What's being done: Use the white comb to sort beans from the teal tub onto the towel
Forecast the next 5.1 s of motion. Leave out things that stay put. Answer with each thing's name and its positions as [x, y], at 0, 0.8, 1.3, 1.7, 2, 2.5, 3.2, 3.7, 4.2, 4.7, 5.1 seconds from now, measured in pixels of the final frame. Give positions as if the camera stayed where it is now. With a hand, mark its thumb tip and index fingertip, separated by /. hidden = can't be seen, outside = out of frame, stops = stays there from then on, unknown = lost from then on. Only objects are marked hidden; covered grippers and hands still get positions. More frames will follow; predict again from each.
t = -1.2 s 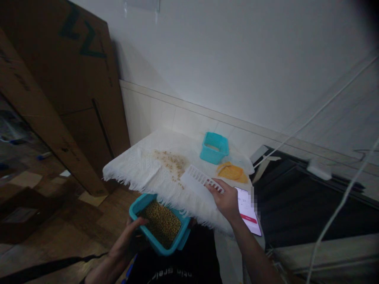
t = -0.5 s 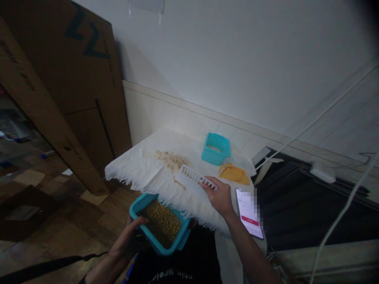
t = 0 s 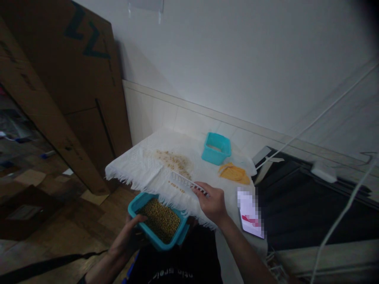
right hand: [196, 188]/[190, 186] [202, 185]/[196, 183] [200, 184]/[195, 183] [200, 184]/[195, 183] [198, 185]/[193, 183] [195, 186]/[188, 184] [191, 189]/[185, 187] [187, 196]/[179, 195] [194, 187]/[190, 186] [200, 170]/[201, 170] [195, 166]/[196, 164]

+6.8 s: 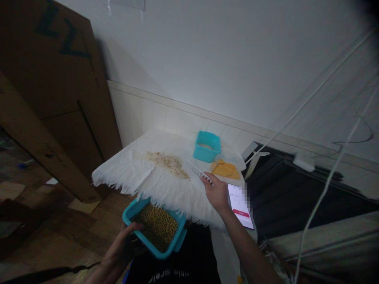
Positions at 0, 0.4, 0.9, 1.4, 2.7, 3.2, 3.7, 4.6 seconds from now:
right hand: [204, 177]/[201, 174] [202, 181]/[198, 179] [205, 190]/[200, 188] [200, 186]/[195, 185] [198, 189]/[192, 189] [197, 189]/[192, 189] [197, 189]/[191, 188] [207, 189]/[203, 187]

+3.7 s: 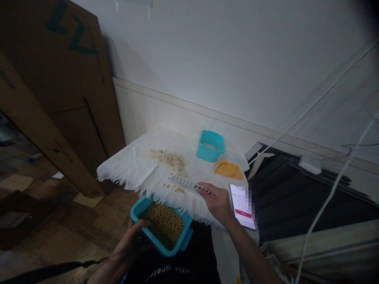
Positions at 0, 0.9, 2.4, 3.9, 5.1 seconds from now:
right hand: [200, 188]/[194, 187] [209, 188]/[205, 186] [199, 188]/[195, 187] [198, 177]/[198, 176] [199, 172]/[200, 171]

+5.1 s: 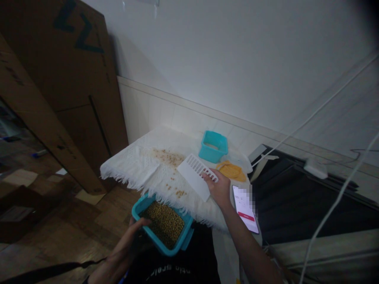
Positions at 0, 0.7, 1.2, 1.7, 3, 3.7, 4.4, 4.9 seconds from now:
left hand: [152, 219]/[147, 213] [150, 218]/[147, 213] [149, 217]/[146, 212] [149, 216]/[146, 211] [150, 218]/[145, 214] [149, 219]/[145, 215] [148, 216]/[142, 214] [146, 216]/[139, 216]
right hand: [203, 172]/[203, 172] [192, 172]/[190, 169] [188, 177]/[185, 175] [187, 185]/[182, 185] [213, 211]/[211, 207] [210, 218]/[207, 212] [200, 206]/[193, 202] [196, 213]/[187, 208]

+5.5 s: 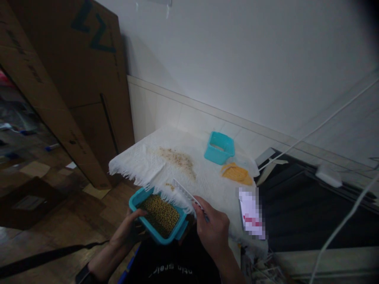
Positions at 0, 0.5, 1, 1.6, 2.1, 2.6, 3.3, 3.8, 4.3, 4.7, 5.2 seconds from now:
right hand: [197, 203]/[189, 199] [193, 210]/[184, 206] [187, 204]/[175, 200] [201, 171]/[202, 169] [198, 155]/[200, 152] [201, 149]/[200, 147] [202, 167]/[197, 165] [202, 172]/[195, 168] [209, 179]/[202, 174] [209, 182]/[202, 177] [207, 175]/[201, 170]

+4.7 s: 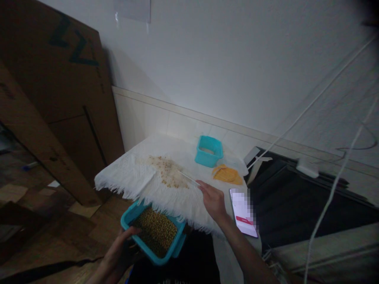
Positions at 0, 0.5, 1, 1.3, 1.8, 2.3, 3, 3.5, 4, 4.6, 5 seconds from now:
right hand: [200, 187]/[193, 183] [198, 180]/[191, 176] [192, 186]/[184, 183] [195, 186]/[187, 183] [198, 193]/[189, 190] [208, 205]/[199, 199] [212, 212]/[204, 206] [212, 214]/[204, 210] [213, 215]/[205, 211] [208, 217]/[198, 213] [204, 222]/[194, 217]

